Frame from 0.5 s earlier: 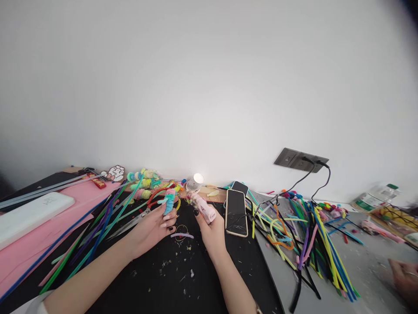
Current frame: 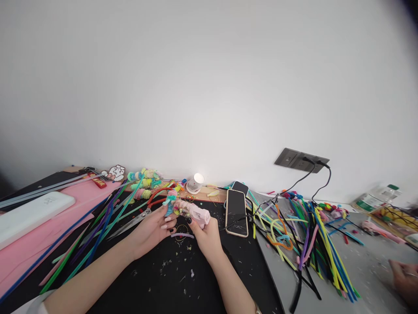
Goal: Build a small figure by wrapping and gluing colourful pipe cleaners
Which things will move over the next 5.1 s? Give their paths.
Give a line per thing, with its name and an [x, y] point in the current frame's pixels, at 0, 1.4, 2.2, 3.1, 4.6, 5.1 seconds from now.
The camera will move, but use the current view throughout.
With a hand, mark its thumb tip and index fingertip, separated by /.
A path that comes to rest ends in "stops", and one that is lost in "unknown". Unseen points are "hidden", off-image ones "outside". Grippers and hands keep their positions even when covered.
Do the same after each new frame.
teal and pink pipe cleaner figure: [170, 203] [170, 203] [168, 200] [178, 207] [181, 214] [182, 212]
left hand: [171, 203]/[167, 215] [171, 202]/[166, 213] [171, 201]/[166, 211] [179, 210]/[181, 207] [178, 210]/[180, 224] [180, 214]/[182, 224]
right hand: [189, 219]/[185, 209] [190, 218]/[187, 206] [198, 219]/[197, 214] [192, 221]/[187, 231] [191, 215]/[187, 224] [192, 213]/[191, 224]

